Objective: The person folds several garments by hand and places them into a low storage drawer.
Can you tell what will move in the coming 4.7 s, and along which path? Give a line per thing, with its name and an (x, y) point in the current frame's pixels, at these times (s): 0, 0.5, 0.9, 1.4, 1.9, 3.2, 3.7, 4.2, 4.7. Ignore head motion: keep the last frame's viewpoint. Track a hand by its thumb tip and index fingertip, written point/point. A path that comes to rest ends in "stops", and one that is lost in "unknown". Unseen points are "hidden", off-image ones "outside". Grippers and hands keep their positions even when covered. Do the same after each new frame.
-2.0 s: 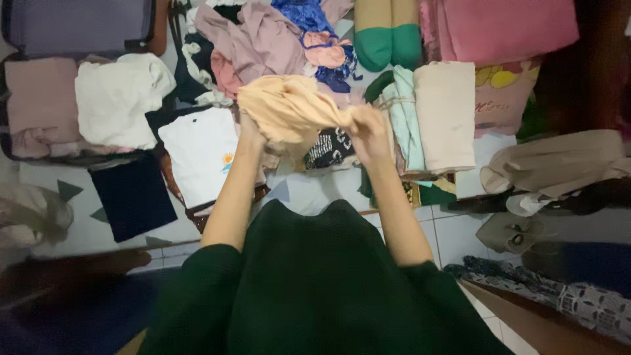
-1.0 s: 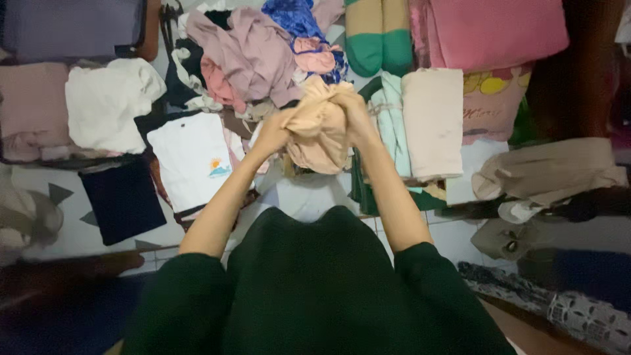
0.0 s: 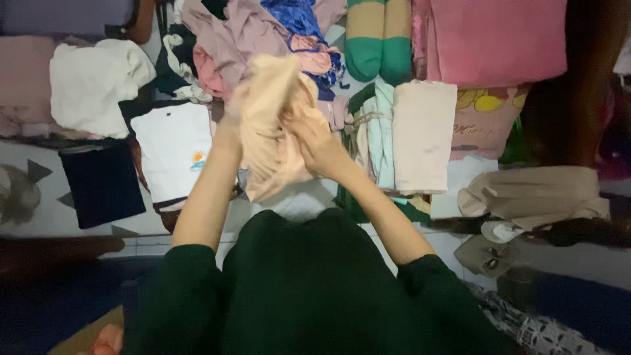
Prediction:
peach T-shirt: (274, 130) (281, 148) (258, 124) (253, 98) (270, 126) (272, 172) (287, 126) (236, 142) (293, 116)
left hand: (271, 85)/(288, 81) (296, 109)/(312, 106) (213, 80)/(229, 76) (209, 63)/(219, 50) (231, 90)/(230, 82) (277, 168)/(293, 142) (262, 163)/(259, 152) (279, 151)/(275, 145) (267, 103)/(269, 91)
right hand: (296, 147)/(291, 138) (282, 103)/(274, 96) (305, 109)/(286, 110) (342, 107)/(347, 102) (306, 104)/(308, 110) (274, 147)/(271, 142) (337, 109)/(334, 90) (276, 164)/(278, 153) (325, 114)/(323, 118)

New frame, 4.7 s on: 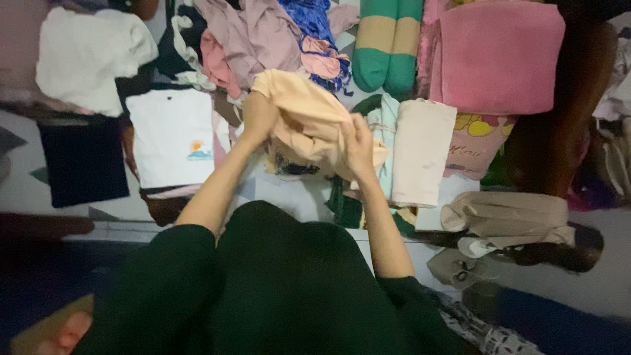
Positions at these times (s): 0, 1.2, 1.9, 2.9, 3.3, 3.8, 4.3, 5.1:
peach T-shirt: (308, 120) (286, 135) (289, 167) (344, 150) (391, 190) (339, 148) (299, 149) (389, 274)
left hand: (282, 103)/(283, 91) (313, 127)/(330, 133) (304, 165)/(315, 174) (300, 116)/(308, 100) (342, 180)/(352, 166) (372, 174)/(383, 165) (321, 158)/(329, 151) (392, 267)/(380, 262)
right hand: (342, 123)/(338, 126) (293, 136)/(292, 130) (280, 157)/(281, 149) (377, 189)/(396, 179) (364, 181)/(375, 168) (355, 200)/(355, 190) (332, 152)/(347, 132) (448, 294)/(452, 282)

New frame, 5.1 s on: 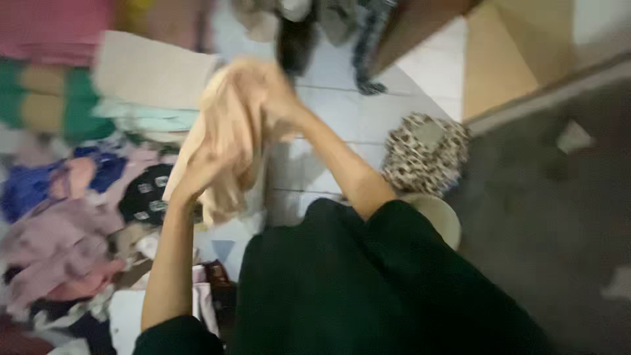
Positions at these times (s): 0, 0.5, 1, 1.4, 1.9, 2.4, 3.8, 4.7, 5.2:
peach T-shirt: (229, 138) (396, 95) (440, 113) (408, 120) (369, 71) (358, 86) (381, 108) (298, 81) (221, 55)
left hand: (217, 136)/(228, 142) (320, 89)/(329, 80) (382, 68)/(387, 55) (313, 63)/(306, 57) (296, 59)/(292, 61) (292, 43)/(288, 45) (324, 88)/(311, 100) (200, 83)/(205, 87) (195, 155)/(200, 150)
right hand: (239, 77)/(230, 70) (455, 100)/(452, 94) (497, 122)/(508, 120) (503, 136)/(497, 129) (439, 121)/(451, 104) (428, 116)/(438, 106) (438, 137)/(443, 137) (391, 0)/(395, 3) outside

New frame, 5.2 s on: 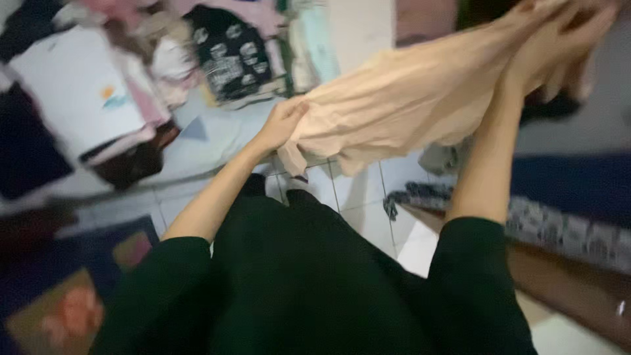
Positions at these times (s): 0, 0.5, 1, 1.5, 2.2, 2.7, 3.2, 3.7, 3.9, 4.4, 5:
peach T-shirt: (409, 104) (138, 60) (129, 74) (112, 60) (45, 20) outside (118, 15) (121, 36) (97, 11) (121, 14) (115, 11)
left hand: (307, 104)/(311, 103) (23, 133)/(36, 124) (93, 145)/(103, 148) (49, 142)/(62, 136) outside outside (74, 125)/(80, 132) (56, 147)/(54, 147) outside (50, 87)/(36, 89) outside/(10, 88)

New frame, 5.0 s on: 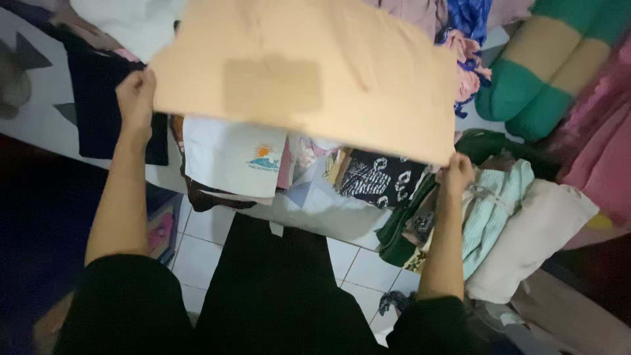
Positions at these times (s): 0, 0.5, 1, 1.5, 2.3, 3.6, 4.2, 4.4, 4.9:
peach T-shirt: (311, 74) (308, 105) (318, 106) (311, 99) (298, 92) (303, 92) (313, 93) stops
left hand: (154, 74)/(160, 85) (188, 108)/(180, 108) (250, 90)/(243, 65) (210, 112)/(197, 88) (209, 22)/(205, 29) (195, 90)/(190, 93) (208, 87)/(199, 61) (206, 94)/(204, 68) (207, 101)/(198, 78)
right hand: (454, 148)/(449, 153) (421, 167)/(419, 171) (418, 147)/(423, 135) (392, 158)/(407, 144) (265, 52)/(269, 53) (256, 108)/(266, 109) (257, 113)/(274, 96) (262, 114)/(281, 98) (248, 117)/(248, 102)

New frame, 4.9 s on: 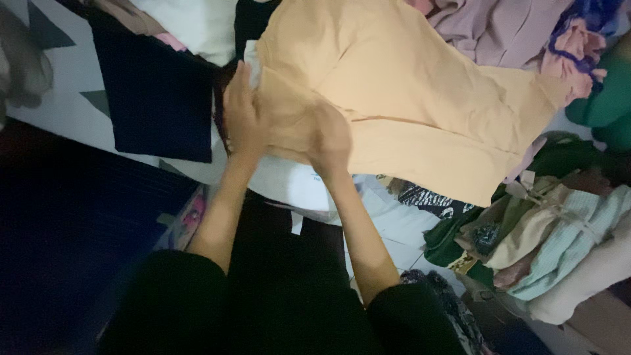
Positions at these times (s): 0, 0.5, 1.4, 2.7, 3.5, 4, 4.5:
peach T-shirt: (399, 102) (400, 100) (399, 109) (358, 126) (359, 115) (372, 120) (369, 121)
left hand: (272, 107)/(263, 78) (303, 114)/(297, 82) outside (231, 24)/(227, 20) (240, 12)/outside (356, 72)/(356, 44) (301, 69)/(294, 41)
right hand: (320, 128)/(322, 111) (323, 128)/(333, 98) (536, 101)/(539, 95) (506, 140)/(515, 137) (524, 130)/(527, 129) (404, 125)/(420, 101) (413, 130)/(432, 111)

